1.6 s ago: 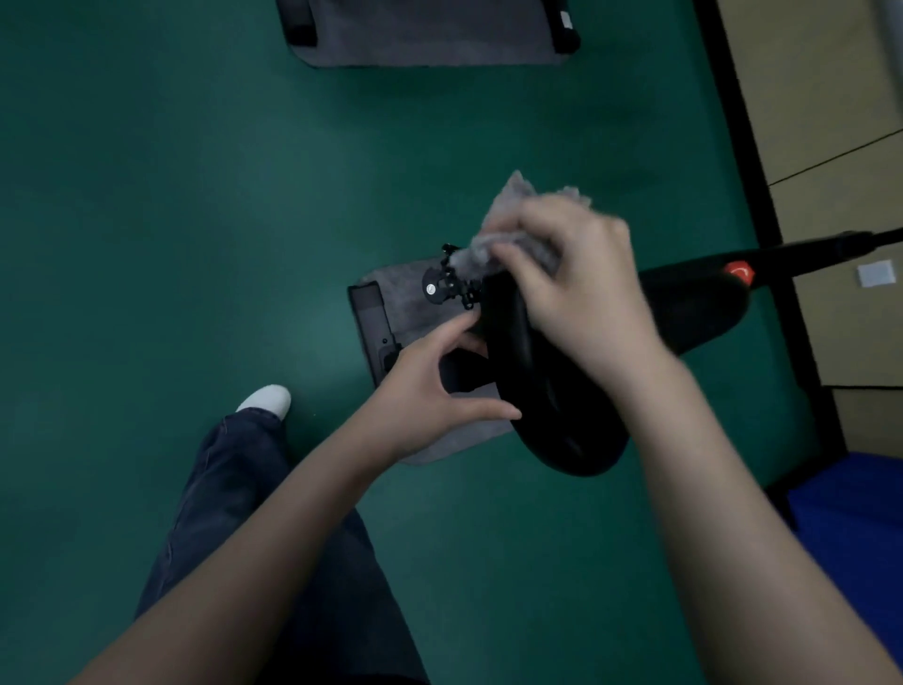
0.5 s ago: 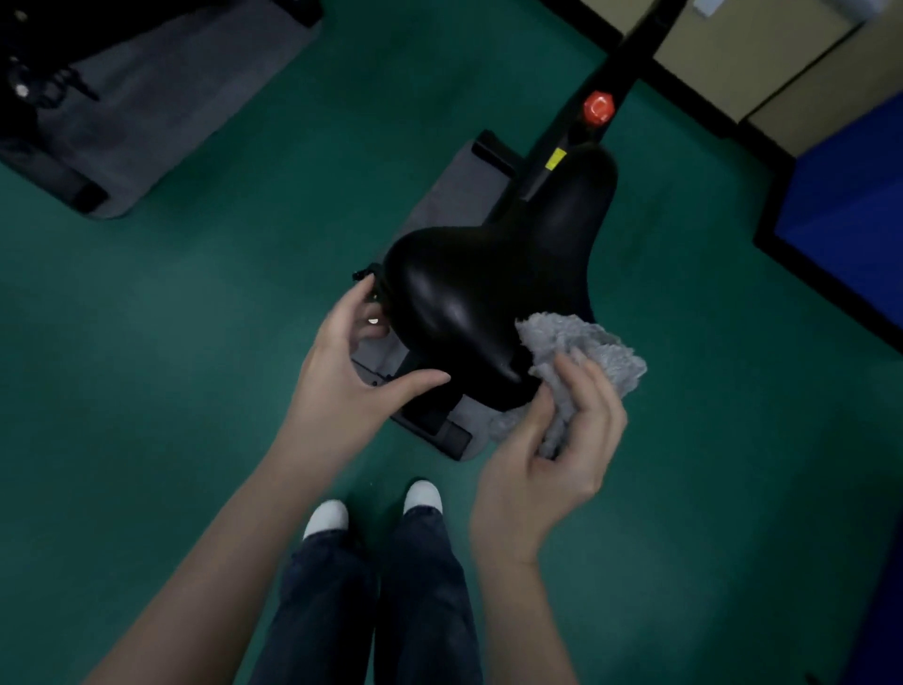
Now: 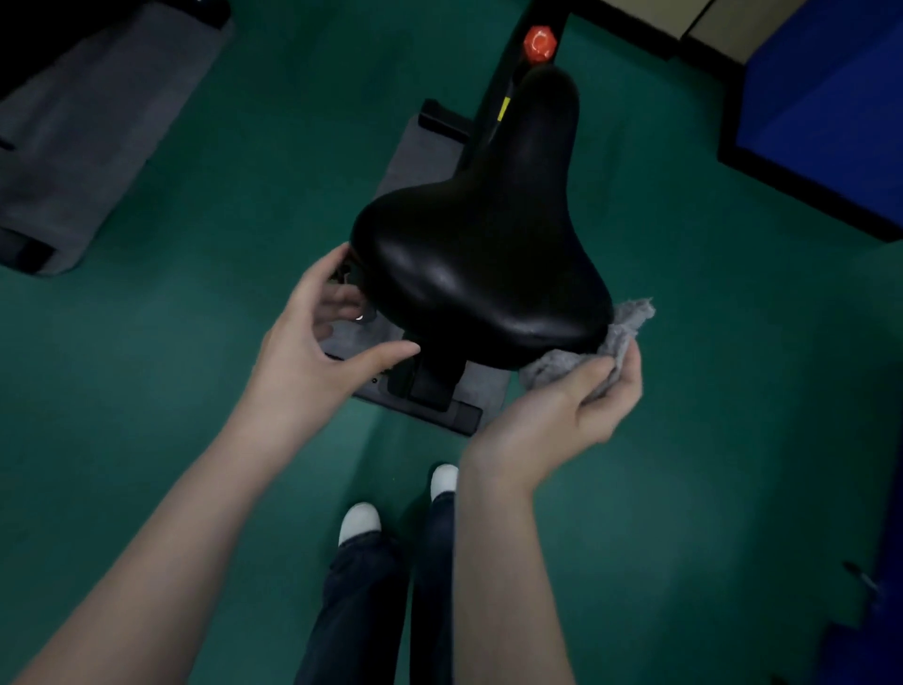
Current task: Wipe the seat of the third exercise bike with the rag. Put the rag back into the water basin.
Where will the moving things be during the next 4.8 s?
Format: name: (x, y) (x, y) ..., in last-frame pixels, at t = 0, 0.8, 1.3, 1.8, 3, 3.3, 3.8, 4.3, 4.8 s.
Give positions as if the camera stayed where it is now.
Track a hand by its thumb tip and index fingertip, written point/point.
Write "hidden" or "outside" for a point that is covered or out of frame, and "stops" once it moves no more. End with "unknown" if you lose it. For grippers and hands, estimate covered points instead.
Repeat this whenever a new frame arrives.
gray rag: (575, 347) (568, 416) (855, 377) outside outside outside outside outside outside
left hand: (418, 354)/(361, 243) (397, 371)/(364, 269) (489, 394)/(483, 320) outside/(862, 298) outside outside outside outside outside

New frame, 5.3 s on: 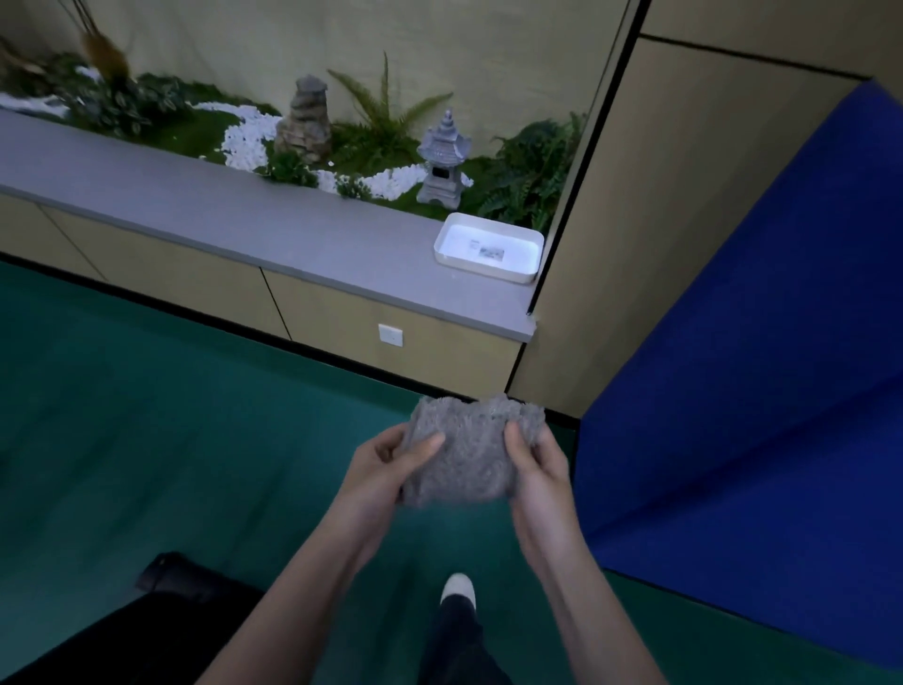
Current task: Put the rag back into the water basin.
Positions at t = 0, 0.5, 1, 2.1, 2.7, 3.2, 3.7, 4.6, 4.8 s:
gray rag: (470, 451) (508, 322) (466, 263) (436, 172) (466, 158) (468, 153) (458, 147) (486, 218) (487, 234)
left hand: (442, 436)/(445, 434) (470, 305)/(460, 294) (443, 248)/(442, 244) (431, 146)/(438, 148) (463, 142)/(460, 142) (462, 133)/(457, 133) (459, 120)/(456, 129) (476, 209)/(472, 212) (478, 225)/(473, 227)
right hand: (509, 421)/(494, 408) (536, 292)/(543, 268) (492, 251)/(493, 244) (450, 164)/(444, 171) (480, 151)/(481, 152) (487, 147)/(488, 145) (482, 141)/(461, 151) (499, 213)/(504, 212) (499, 229)/(504, 228)

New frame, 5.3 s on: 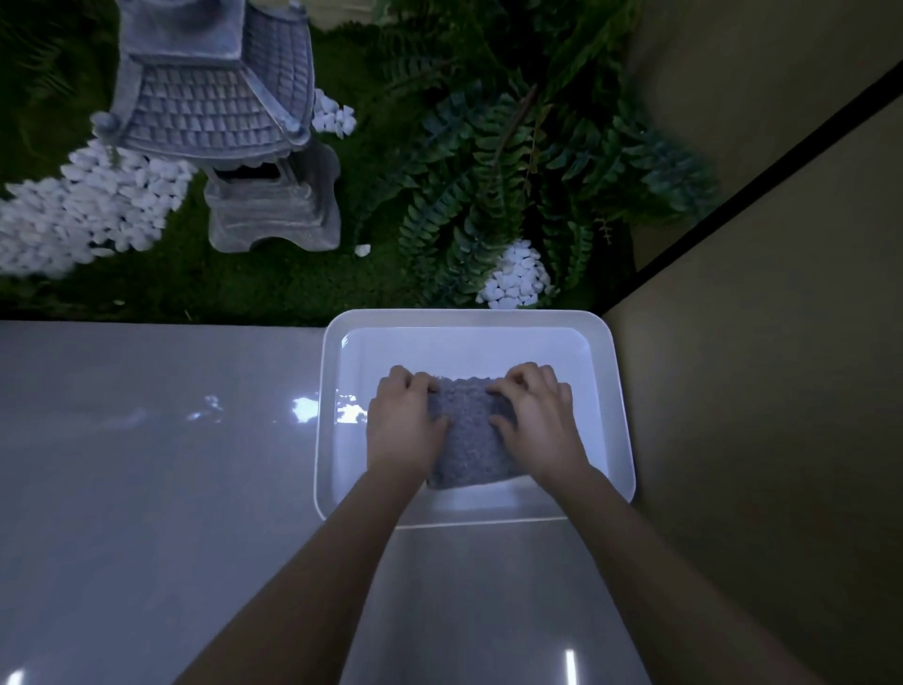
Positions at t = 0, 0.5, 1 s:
left hand: (446, 411)/(433, 386) (438, 405)/(442, 389) (467, 469)/(447, 397)
right hand: (495, 414)/(491, 388) (508, 407)/(511, 392) (494, 454)/(507, 386)

